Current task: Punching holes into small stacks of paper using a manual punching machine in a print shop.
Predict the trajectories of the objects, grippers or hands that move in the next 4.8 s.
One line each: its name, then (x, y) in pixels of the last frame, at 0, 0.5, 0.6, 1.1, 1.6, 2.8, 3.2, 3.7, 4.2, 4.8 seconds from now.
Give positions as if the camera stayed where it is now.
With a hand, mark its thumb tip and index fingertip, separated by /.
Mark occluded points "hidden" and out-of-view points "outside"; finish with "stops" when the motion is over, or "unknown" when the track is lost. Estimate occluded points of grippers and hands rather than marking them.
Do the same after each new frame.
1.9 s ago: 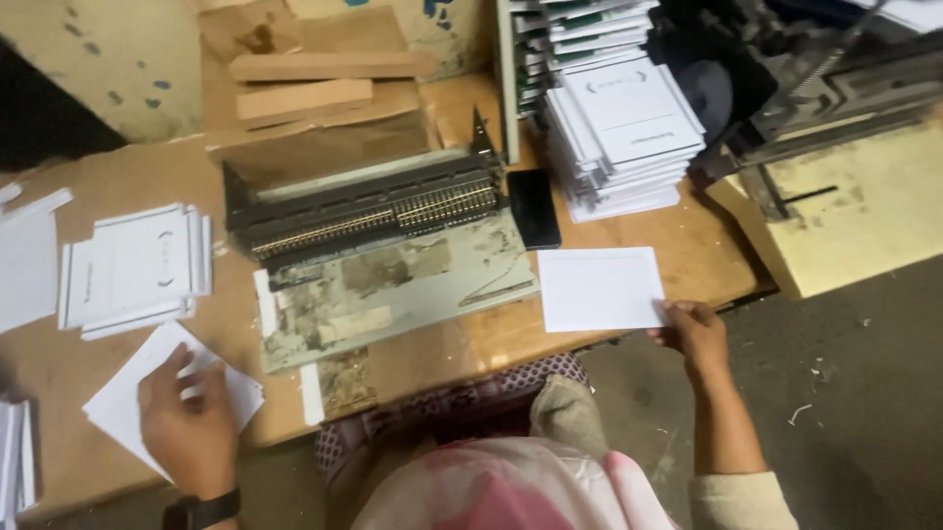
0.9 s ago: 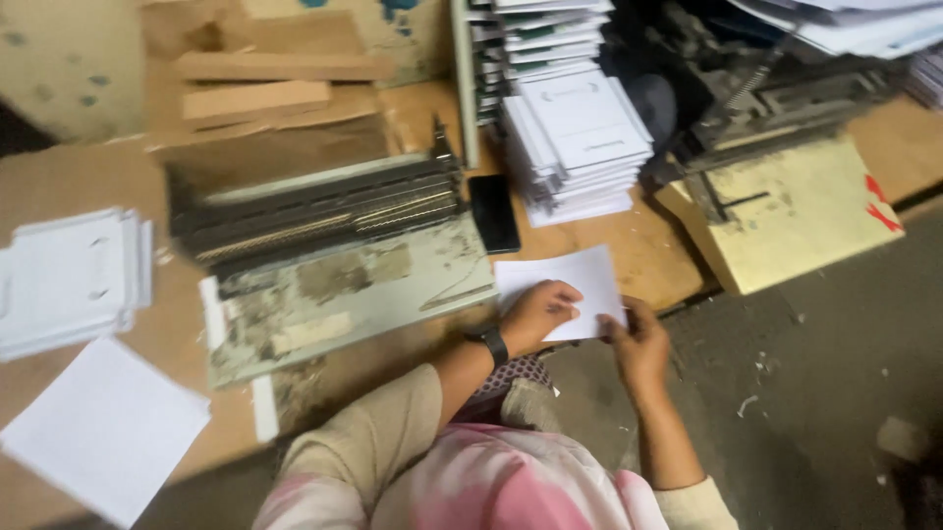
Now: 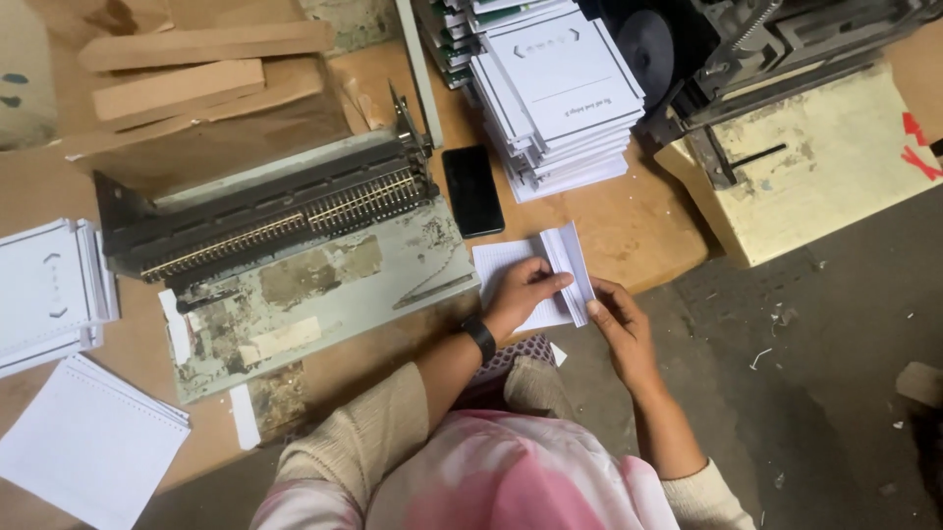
small stack of lined paper: (542, 277) (539, 274) (546, 274) (487, 259) (399, 254) (305, 273) (285, 278) (258, 285) stops
punching machine lever: (417, 71) (417, 71) (417, 71) (417, 71) (417, 71) (417, 71) (417, 71) (417, 71) (425, 10) (497, 172)
left hand: (571, 276)/(555, 279) (573, 291)/(570, 274) (566, 302)/(567, 281) (399, 282)/(391, 269) (329, 289)/(314, 272) (239, 303)/(232, 286) (299, 316)/(294, 297) (291, 313)/(284, 292) stops
right hand: (591, 300)/(588, 279) (588, 288)/(595, 271) (599, 289)/(608, 270) (546, 270)/(555, 248) (438, 256)/(439, 241) (371, 265)/(376, 241) (350, 255)/(358, 235) (313, 263)/(327, 248) outside (528, 241)/(581, 200)

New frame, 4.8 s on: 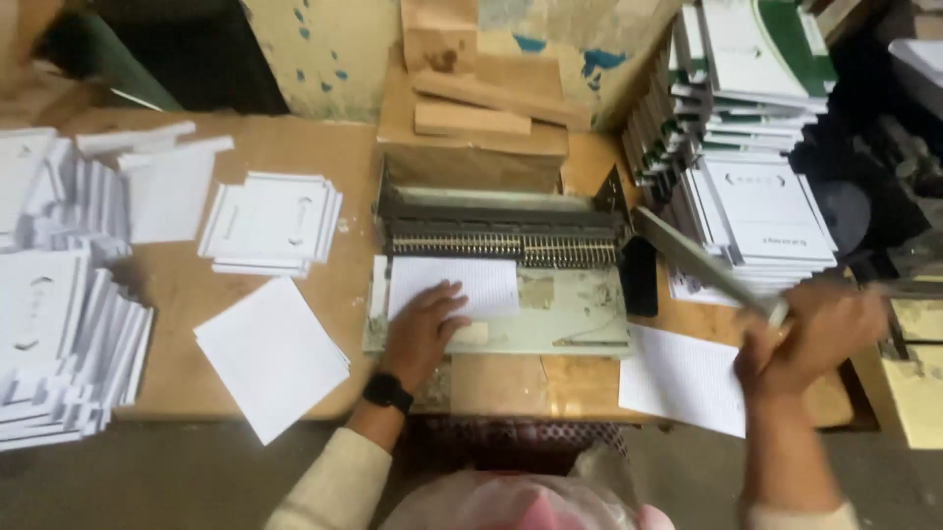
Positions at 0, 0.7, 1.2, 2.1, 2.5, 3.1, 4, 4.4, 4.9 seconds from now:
small stack of lined paper: (454, 287) (452, 290) (455, 291) (449, 289) (443, 288) (267, 347) (274, 352) stops
small stack of lined paper: (681, 378) (681, 378) (681, 378) (681, 378) (681, 378) (681, 378) (709, 375) (726, 367) (586, 314)
punching machine lever: (710, 268) (669, 143) stops
left hand: (466, 319)/(467, 300) (458, 297)/(457, 286) (444, 280)/(435, 252) (473, 325)/(473, 291) (435, 320)/(445, 295) (229, 362)/(214, 356) (461, 346)/(462, 313) (594, 357)/(593, 313) (503, 290)/(494, 287)
right hand: (744, 333)/(784, 318) (563, 271)/(557, 265) (518, 299)/(517, 261) (575, 326)/(537, 300) (579, 336)/(543, 312) (640, 362)/(616, 348) (724, 394)/(732, 392) (766, 399)/(786, 393) (604, 318)/(622, 302)

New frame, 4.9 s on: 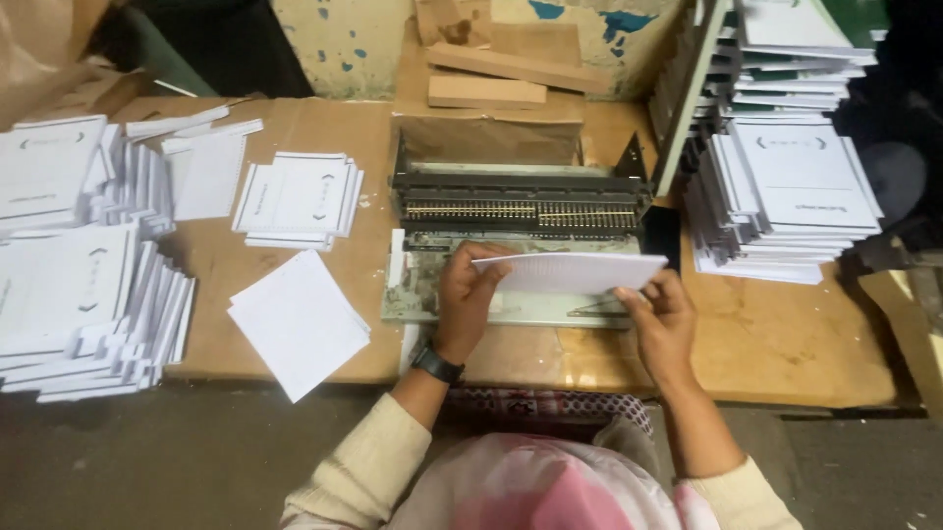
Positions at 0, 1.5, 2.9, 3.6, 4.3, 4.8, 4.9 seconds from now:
small stack of lined paper: (569, 272) (487, 255) (455, 243) (476, 237) (479, 265) (463, 257) (461, 261)
punching machine lever: (691, 93) (691, 93) (691, 93) (696, 115) (726, 259) (693, 84) (695, 97)
left hand: (509, 261)/(501, 259) (440, 276)/(436, 264) (491, 285)/(490, 269) (490, 288)/(488, 273) (489, 296)/(487, 277) stops
right hand: (616, 291)/(634, 275) (547, 287)/(561, 273) (518, 250)/(534, 245) (711, 7)/outside (755, 314)/(793, 305) (696, 4)/outside (691, 38)/outside

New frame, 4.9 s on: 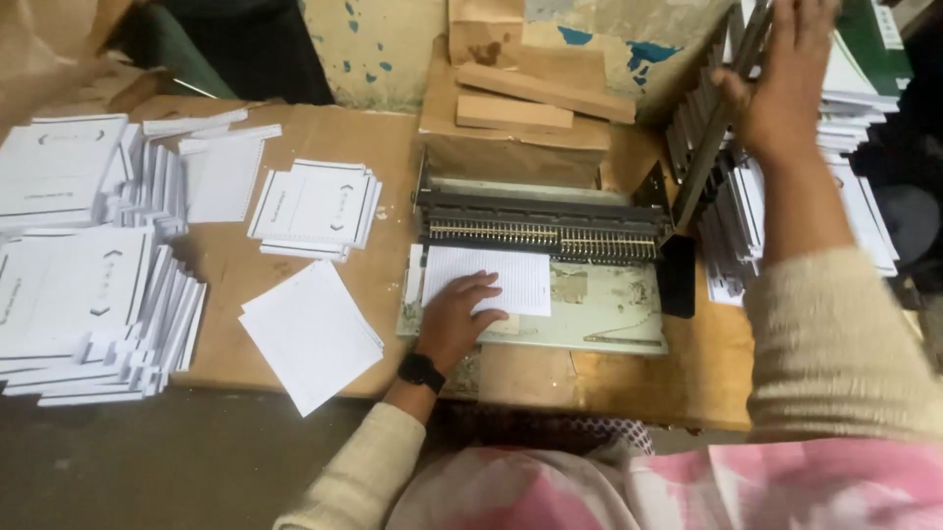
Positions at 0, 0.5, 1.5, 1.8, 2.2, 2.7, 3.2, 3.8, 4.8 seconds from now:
small stack of lined paper: (488, 281) (488, 281) (490, 280) (487, 278) (487, 275) (315, 329) (319, 330) hidden hidden
punched paper stack with printed cover: hidden hidden hidden hidden hidden hidden hidden (398, 356) (565, 286)
punching machine lever: (719, 122) (722, 162) stops
left hand: (505, 311)/(501, 290) (496, 261)/(479, 242) (480, 269)/(475, 240) (501, 313)/(502, 281) (478, 327)/(488, 288) (282, 344)/(245, 334) (309, 368)/(292, 372) (321, 370)/(296, 347) (515, 287)/(487, 255)
right hand: (719, 65)/outside (556, 275)/(552, 249) (548, 287)/(549, 246) (606, 311)/(577, 283) (602, 315)/(568, 295) (566, 331)/(537, 318) (513, 383)/(486, 352) (445, 356)/(447, 330) (604, 285)/(621, 263)

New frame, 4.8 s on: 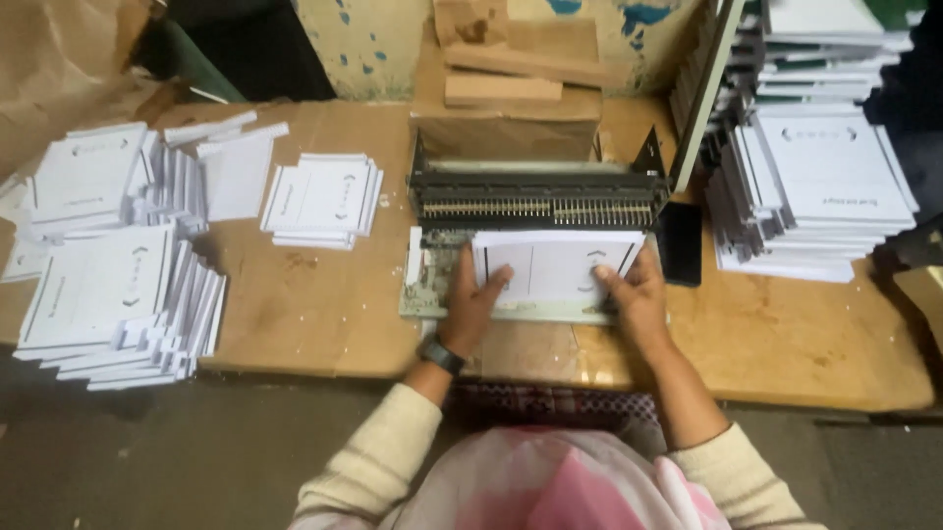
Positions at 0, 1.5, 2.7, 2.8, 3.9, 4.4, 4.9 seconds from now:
punched paper stack with printed cover: (557, 269) (555, 284) (528, 299) (521, 305) (393, 289) (298, 198) (308, 198)
left hand: (506, 272)/(480, 242) (500, 282)/(483, 248) (500, 311)/(485, 311) (497, 320)/(481, 320) (376, 327)/(365, 312) (304, 230)/(289, 226) (311, 224)/(295, 230)
right hand: (596, 267)/(612, 245) (576, 287)/(592, 278) (563, 303)/(591, 267) (556, 310)/(587, 270) (622, 307)/(630, 280) stops

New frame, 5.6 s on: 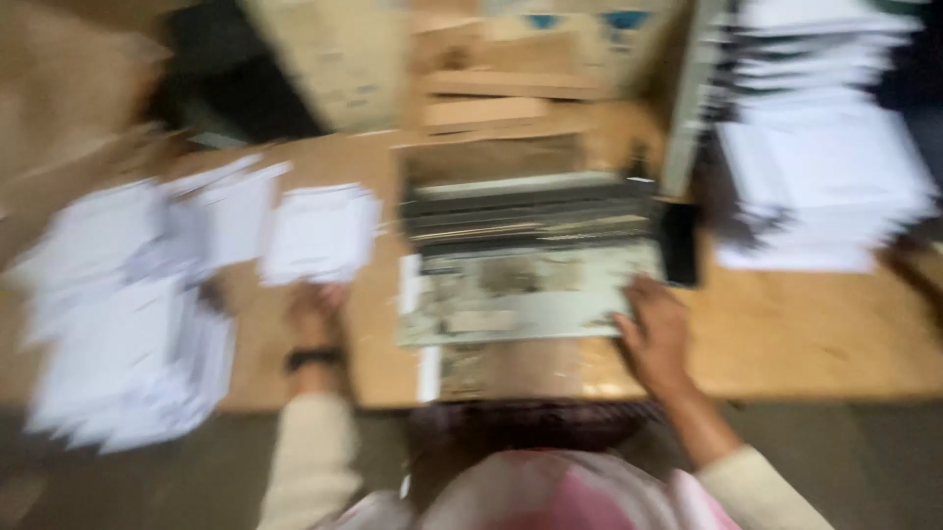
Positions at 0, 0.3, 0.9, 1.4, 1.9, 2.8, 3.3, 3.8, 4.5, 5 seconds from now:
unpunched paper stack with printed cover: (828, 159) (828, 159) (815, 151) (817, 146) (783, 208) (556, 310) (565, 302) (567, 361) (663, 401) (813, 386)
left hand: (328, 291)/(320, 289) (347, 325)/(357, 325) (374, 337)/(381, 334) (380, 340)/(387, 334) (412, 347)/(417, 336) (498, 315)/(485, 282) (518, 305)/(497, 281) (541, 340)/(534, 353) (736, 390)/(748, 373) (786, 427)/(794, 420)
right hand: (612, 313)/(624, 290) (612, 313)/(624, 287) (852, 162)/(895, 138) (827, 173)/(878, 166) (799, 247)/(810, 228) (597, 316)/(610, 285) (590, 303)/(610, 289) (621, 386)/(637, 311) (731, 402)/(731, 387) (864, 422)/(855, 402)

